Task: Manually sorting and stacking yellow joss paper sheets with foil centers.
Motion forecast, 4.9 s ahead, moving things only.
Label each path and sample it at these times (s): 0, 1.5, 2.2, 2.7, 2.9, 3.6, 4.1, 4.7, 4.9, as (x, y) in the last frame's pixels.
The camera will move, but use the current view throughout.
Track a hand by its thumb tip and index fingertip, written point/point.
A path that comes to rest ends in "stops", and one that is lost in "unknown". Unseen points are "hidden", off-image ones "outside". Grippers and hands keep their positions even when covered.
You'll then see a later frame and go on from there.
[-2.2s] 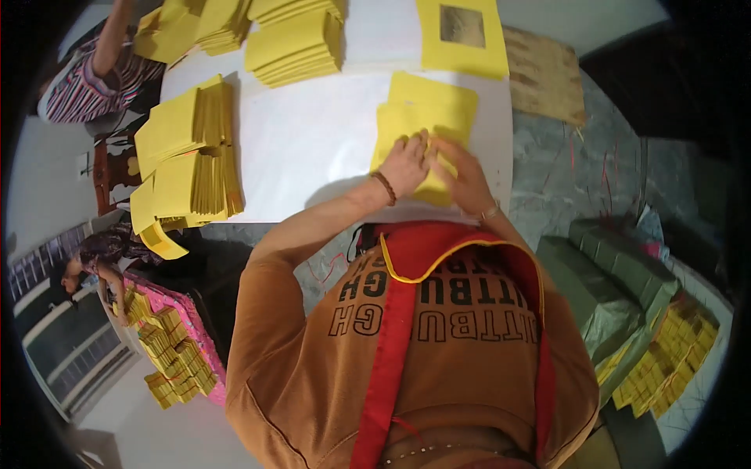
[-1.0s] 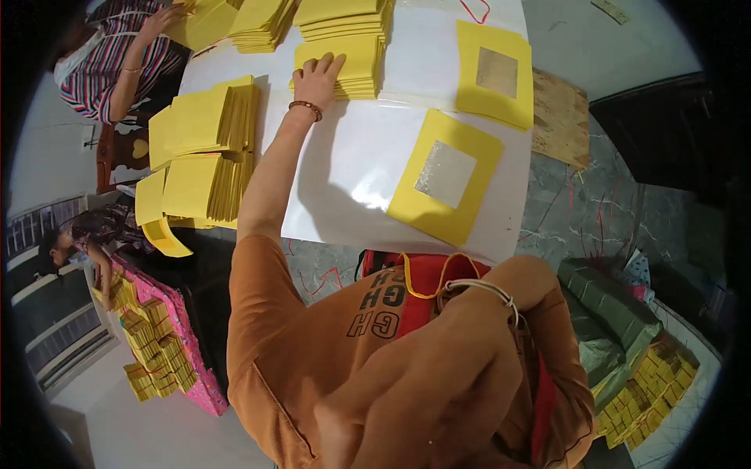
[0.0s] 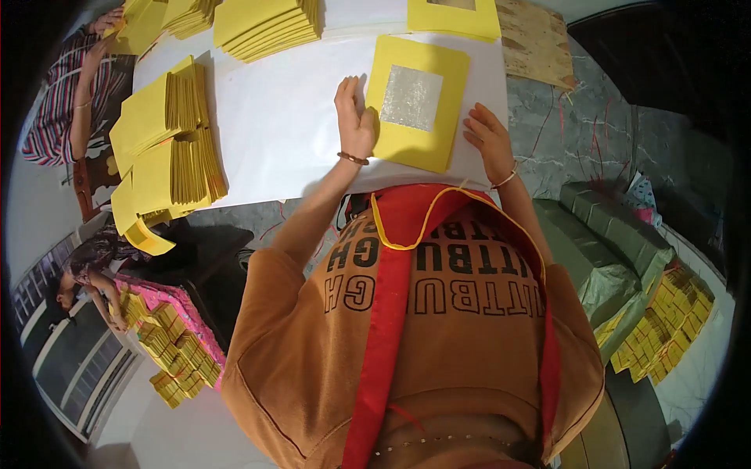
left hand: (370, 111)/(363, 80) (436, 97)/(429, 78) (440, 97)/(423, 71) (424, 88)/(412, 65) (432, 94)/(423, 70) (432, 93)/(425, 71) (430, 94)/(422, 75) (439, 97)/(429, 75) (435, 97)/(427, 77)
right hand: (473, 120)/(476, 106) (422, 127)/(439, 83) (411, 142)/(437, 90) stops

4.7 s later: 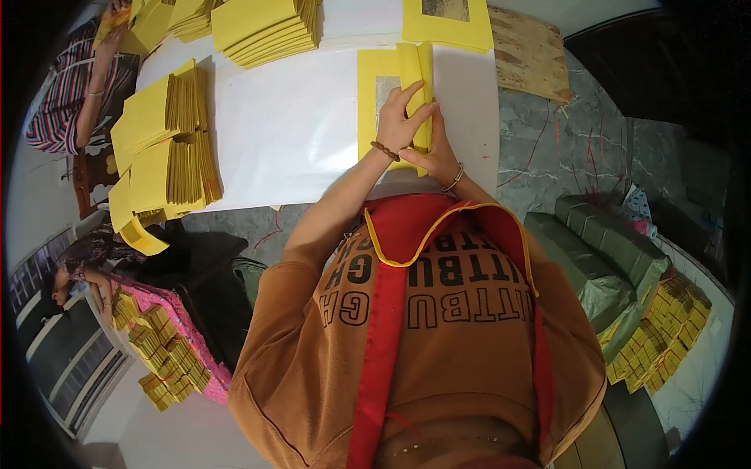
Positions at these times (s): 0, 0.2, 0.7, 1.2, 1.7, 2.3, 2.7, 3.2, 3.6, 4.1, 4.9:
folded yellow joss paper bundle: (407, 88) (406, 88) (407, 88) (408, 89) (409, 89) (407, 89) (408, 91) (408, 92) (405, 105) (407, 107) (401, 123)
left hand: (430, 106)/(421, 85) (427, 106)/(419, 87) (429, 106)/(422, 85) (417, 100)/(414, 83) (427, 107)/(420, 90) (431, 108)/(421, 84) (415, 100)/(415, 84) (428, 108)/(422, 89) (411, 106)/(411, 100) (353, 94)/(352, 66) (373, 147)/(376, 139)
right hand: (400, 153)/(429, 101) (402, 152)/(430, 99) (401, 153)/(429, 101) (402, 152)/(430, 97) (401, 152)/(429, 100) (400, 154)/(428, 101) (401, 154)/(426, 99) (401, 154)/(427, 101) (431, 127)/(461, 96) (439, 121)/(432, 104) (443, 150)/(438, 135)

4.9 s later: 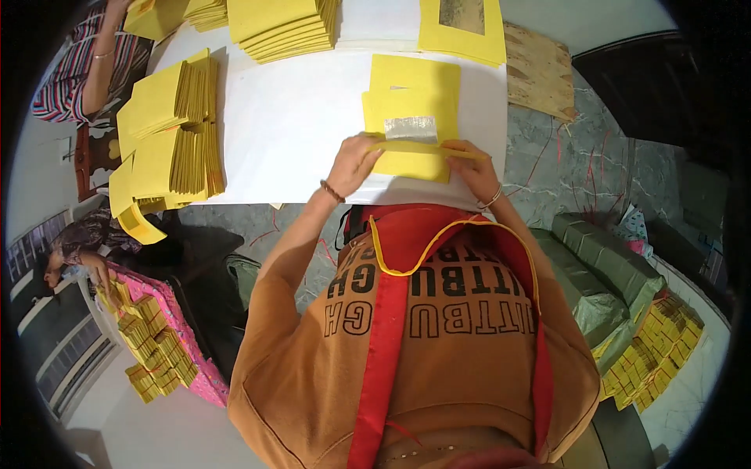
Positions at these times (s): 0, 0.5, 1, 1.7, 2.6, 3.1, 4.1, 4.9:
folded yellow joss paper bundle: (411, 129) (412, 118) (413, 121) (406, 116) outside (292, 3) (275, 8) (275, 8)
left hand: (381, 151)/(384, 144) (378, 135)/(369, 126) (398, 130)/(397, 103) (399, 145)/(405, 111) (287, 19)/outside (279, 25)/(290, 8) (344, 81)/(346, 53) (418, 135)/(421, 107)
right hand: (449, 159)/(445, 144) (444, 135)/(451, 121) (437, 132)/(444, 110) (405, 147)/(410, 113) (486, 132)/(487, 119) (482, 136)/(481, 125) (470, 133)/(470, 121) (435, 131)/(440, 99)

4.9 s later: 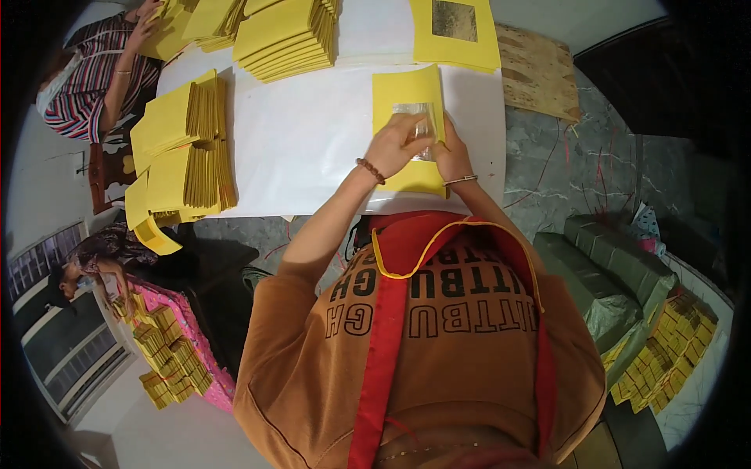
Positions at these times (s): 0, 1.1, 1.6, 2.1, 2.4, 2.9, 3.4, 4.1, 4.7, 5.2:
left hand: (419, 146)/(420, 118) (416, 109)/(425, 113) (422, 112)/(427, 115) (437, 127)/(434, 112) (432, 125)/(431, 110) (446, 131)/(438, 109) (431, 126)/(429, 108) (445, 134)/(437, 110) (445, 132)/(439, 110) (433, 127)/(431, 116)
right hand: (435, 141)/(438, 109) (437, 141)/(437, 121) (422, 158)/(432, 116) (418, 161)/(431, 117) (424, 158)/(434, 118) (417, 165)/(432, 124) (423, 162)/(436, 117) (421, 164)/(434, 123) (418, 168)/(434, 122) (420, 166)/(434, 115)

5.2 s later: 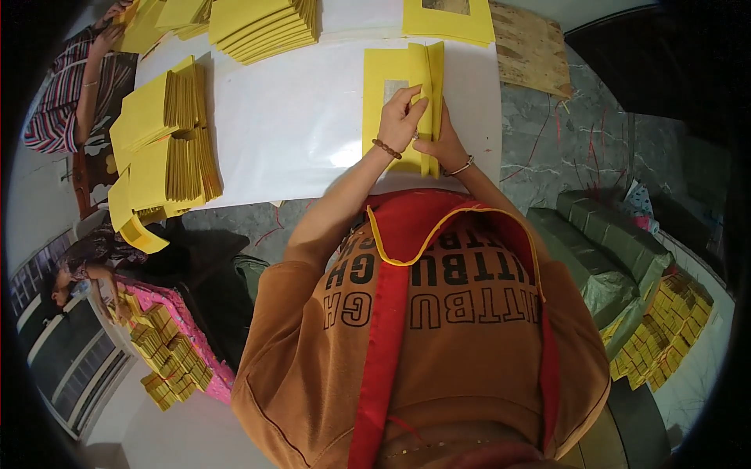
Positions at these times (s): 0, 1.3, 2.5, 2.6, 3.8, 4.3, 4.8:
left hand: (425, 102)/(422, 91) (429, 102)/(427, 85) (439, 109)/(429, 84) (438, 109)/(429, 84) (419, 101)/(420, 88) (442, 105)/(434, 87) (422, 100)/(425, 84)

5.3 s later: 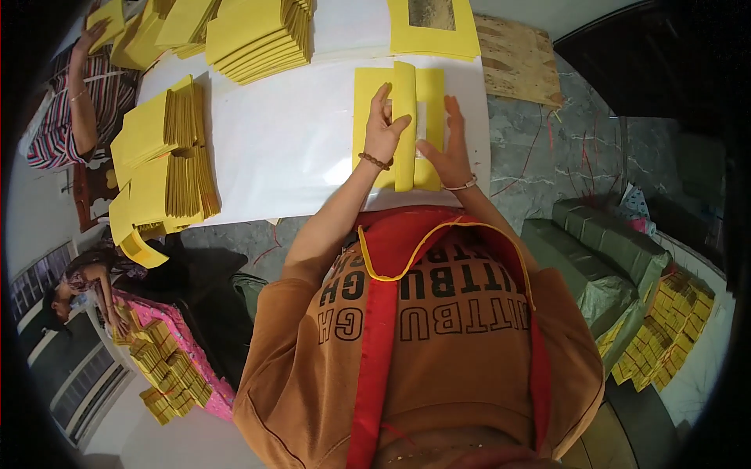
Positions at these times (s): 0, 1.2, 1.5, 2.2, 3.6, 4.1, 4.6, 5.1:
folded yellow joss paper bundle: (402, 123) (402, 127) (399, 130) (399, 120) (398, 107) (244, 28) (259, 26) (259, 26)
left hand: (409, 116)/(393, 87) (355, 134)/(362, 106) (365, 155)/(374, 138) (368, 136)/(356, 118) (396, 130)/(403, 112) (233, 44)/(242, 24) (264, 56)/(265, 36) (272, 46)/(267, 24)
right hand: (414, 148)/(445, 102) (435, 130)/(426, 120) (460, 136)/(459, 119) (435, 134)/(446, 112) (436, 154)/(458, 123) (431, 159)/(447, 127) (439, 156)/(452, 130) (456, 141)/(458, 128)

